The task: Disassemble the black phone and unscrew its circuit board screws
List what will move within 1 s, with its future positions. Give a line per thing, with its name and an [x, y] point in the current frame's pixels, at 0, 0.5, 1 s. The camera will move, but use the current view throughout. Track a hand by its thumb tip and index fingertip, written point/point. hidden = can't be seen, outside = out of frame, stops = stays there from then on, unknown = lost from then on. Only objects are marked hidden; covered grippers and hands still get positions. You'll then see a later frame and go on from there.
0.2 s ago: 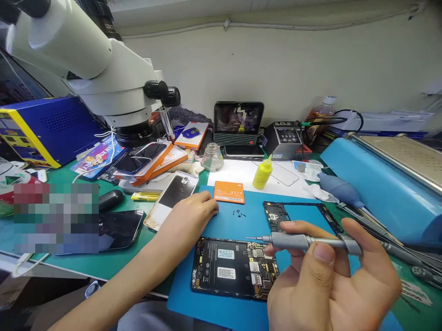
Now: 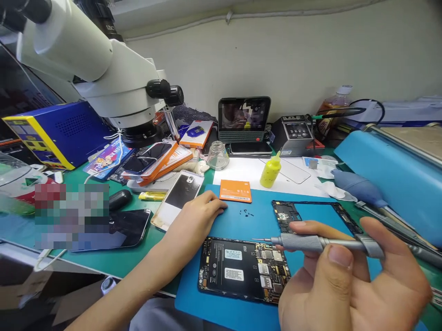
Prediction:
silver precision screwdriver: [314, 244] [290, 234] [223, 235]
left hand: [217, 207]/[225, 209] [207, 210]/[212, 211] [186, 277]/[192, 279]
right hand: [327, 236]/[363, 213] [295, 229]/[311, 206] [225, 235]/[229, 207]

